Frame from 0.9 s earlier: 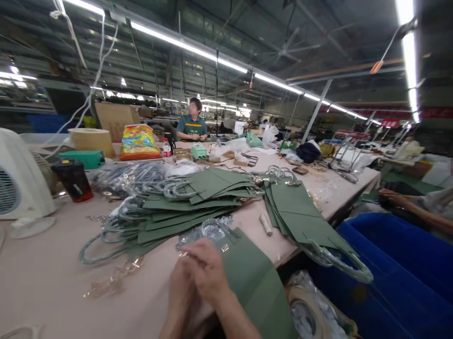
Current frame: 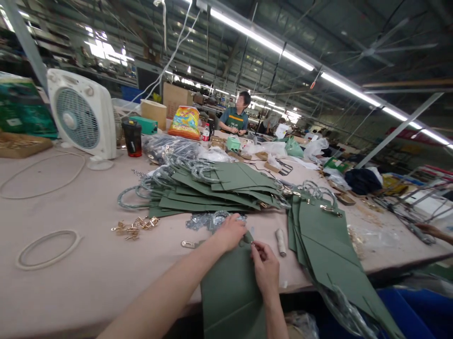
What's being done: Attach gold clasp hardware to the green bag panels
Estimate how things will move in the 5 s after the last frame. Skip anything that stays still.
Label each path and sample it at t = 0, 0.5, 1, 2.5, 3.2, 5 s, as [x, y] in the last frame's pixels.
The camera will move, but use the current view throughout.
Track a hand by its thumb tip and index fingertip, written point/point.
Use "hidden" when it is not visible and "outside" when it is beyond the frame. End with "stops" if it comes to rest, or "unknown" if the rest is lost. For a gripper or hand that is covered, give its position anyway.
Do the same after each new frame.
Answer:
green bag panel with beige backing: [232, 294] [234, 297] [237, 291] [234, 294] [235, 294] outside
left hand: [243, 235]/[248, 238] [261, 228]/[261, 222] [242, 240]/[232, 234] [243, 248]/[234, 237] [242, 251]/[236, 235] [211, 308]/[219, 291]
right hand: [254, 246]/[253, 244] [251, 243]/[249, 243] [254, 238]/[253, 238] [248, 240]/[246, 239] [251, 244]/[256, 232] unknown

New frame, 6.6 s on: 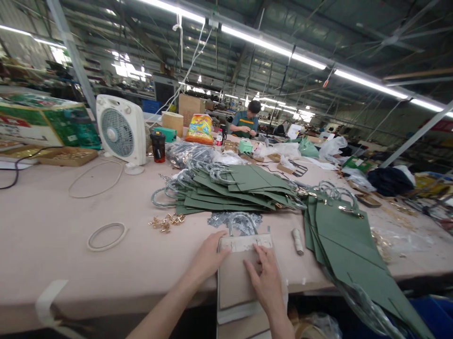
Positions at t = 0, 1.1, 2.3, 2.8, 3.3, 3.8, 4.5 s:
green bag panel with beige backing: [244, 287] [255, 272] [257, 280] stops
left hand: [226, 250]/[227, 234] [248, 258]/[252, 242] [271, 249]/[268, 242] [270, 248]/[267, 242] [270, 248]/[267, 244] [273, 250]/[265, 242] [267, 248]/[265, 240]

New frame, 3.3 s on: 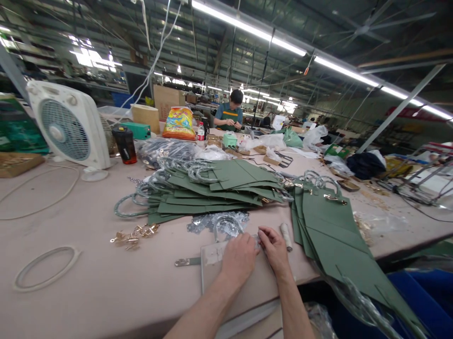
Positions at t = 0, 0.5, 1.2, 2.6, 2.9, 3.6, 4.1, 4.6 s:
green bag panel with beige backing: [244, 292] [245, 294] [246, 293] [240, 291] [239, 293] [242, 295] [234, 305] [231, 310]
small silver backing plate: [259, 239] [259, 244] [254, 245] [251, 247] [251, 247] [251, 247] hidden hidden
small silver backing plate: hidden hidden hidden hidden [246, 217] [252, 219] [236, 253] [234, 253]
left hand: [257, 251]/[254, 247] [260, 254]/[252, 245] [254, 253]/[252, 243] [228, 269]/[230, 253] [228, 270]/[230, 253] [228, 269]/[229, 251] [229, 272]/[227, 252] [209, 275]/[210, 258]
right hand: [260, 233]/[259, 229] [263, 241]/[260, 237] [255, 244]/[254, 242] [254, 224]/[252, 222] [246, 218]/[247, 215] [255, 217]/[255, 215] [239, 252]/[240, 249] [237, 255]/[238, 251]

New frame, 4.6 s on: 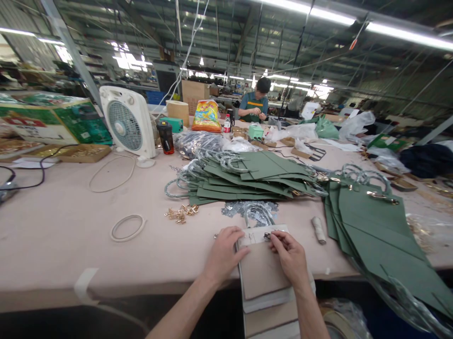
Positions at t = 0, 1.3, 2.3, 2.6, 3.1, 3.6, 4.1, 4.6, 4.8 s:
left hand: [246, 251]/[246, 237] [246, 243]/[248, 241] [248, 249]/[247, 240] [249, 250]/[248, 240] [249, 250]/[249, 239] [254, 253]/[266, 236] [255, 254]/[268, 239] stops

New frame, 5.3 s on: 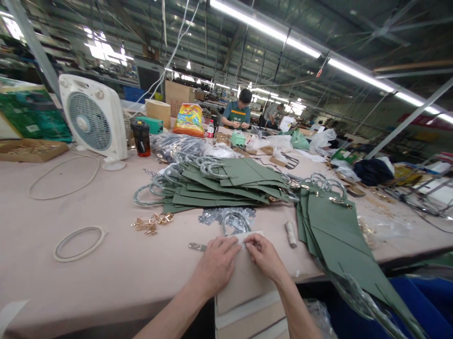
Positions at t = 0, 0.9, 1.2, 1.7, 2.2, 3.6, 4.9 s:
green bag panel with beige backing: [248, 288] [247, 285] [247, 289] [238, 292] [240, 293] [249, 285] [253, 280]
small silver backing plate: hidden [252, 221] [254, 219] [224, 241] [224, 246] stops
left hand: [231, 260]/[243, 248] [223, 260]/[224, 242] [222, 262]/[222, 249] [222, 257]/[222, 253] [224, 262]/[222, 248] [223, 258]/[229, 244] [263, 256]/[267, 245]
right hand: [246, 244]/[246, 244] [251, 223]/[253, 221] [257, 219]/[259, 219] [224, 239]/[222, 238] [224, 243]/[222, 245] [276, 252]/[266, 252] [286, 222]/[287, 217]

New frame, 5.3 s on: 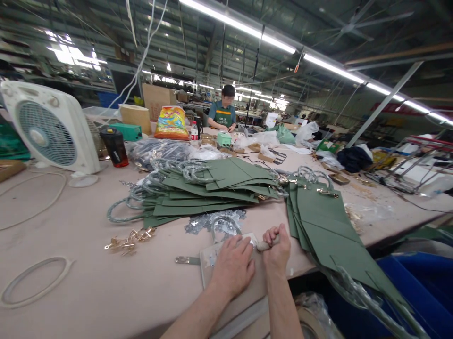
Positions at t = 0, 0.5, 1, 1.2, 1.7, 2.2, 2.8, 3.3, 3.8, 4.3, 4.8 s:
green bag panel with beige backing: [244, 290] [242, 289] [242, 288] [243, 287] [242, 286] [244, 285] [244, 287] [240, 301] [237, 298] [234, 290] [234, 294]
tape-wrapped cylindrical pressing tool: [269, 244] [267, 246] [258, 235] [257, 236] [257, 229] [265, 230] [260, 238] [263, 253] [261, 253] [254, 243] [244, 238]
left hand: [254, 262]/[257, 249] [253, 262]/[255, 248] [252, 260]/[252, 248] [254, 261]/[247, 239] [256, 262]/[247, 238] [256, 262]/[246, 238] [256, 263]/[247, 238] [245, 266]/[244, 237] [233, 259]/[235, 251] [227, 254]/[230, 247] [226, 257]/[230, 248]
right hand: [284, 226]/[276, 234] [286, 235]/[276, 245] [260, 215]/[256, 229] [259, 216]/[254, 229] [255, 206]/[253, 219] [269, 215]/[263, 227] [269, 221]/[265, 236] [272, 239]/[264, 248] [271, 238]/[263, 247] [262, 226]/[256, 235] [235, 232]/[237, 241]

